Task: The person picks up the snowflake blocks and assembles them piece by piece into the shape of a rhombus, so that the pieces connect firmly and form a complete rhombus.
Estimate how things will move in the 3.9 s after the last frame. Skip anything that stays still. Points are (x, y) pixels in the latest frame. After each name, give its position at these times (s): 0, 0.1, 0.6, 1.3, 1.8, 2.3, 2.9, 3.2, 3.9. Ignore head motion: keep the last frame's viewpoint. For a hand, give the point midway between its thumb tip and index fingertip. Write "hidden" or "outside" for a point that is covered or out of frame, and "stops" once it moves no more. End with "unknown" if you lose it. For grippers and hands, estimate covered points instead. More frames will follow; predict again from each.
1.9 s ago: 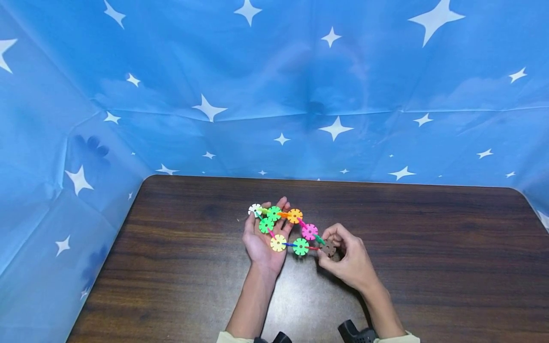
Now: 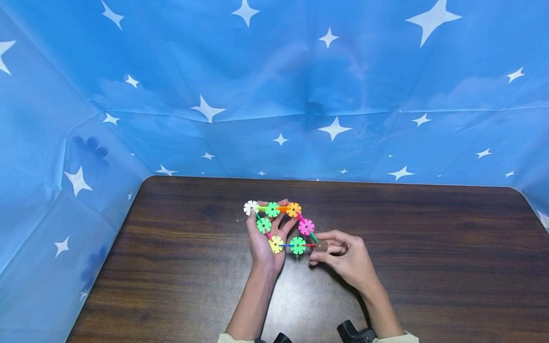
colorful snowflake block rhombus: (286, 227) (286, 227) (296, 218) (310, 213) (312, 215) (313, 215) stops
left hand: (256, 202) (257, 202) (263, 194) (283, 198) (284, 200) stops
right hand: (305, 241) (305, 242) (315, 233) (322, 239) (324, 243) (326, 240) (328, 238) (328, 238) (324, 241)

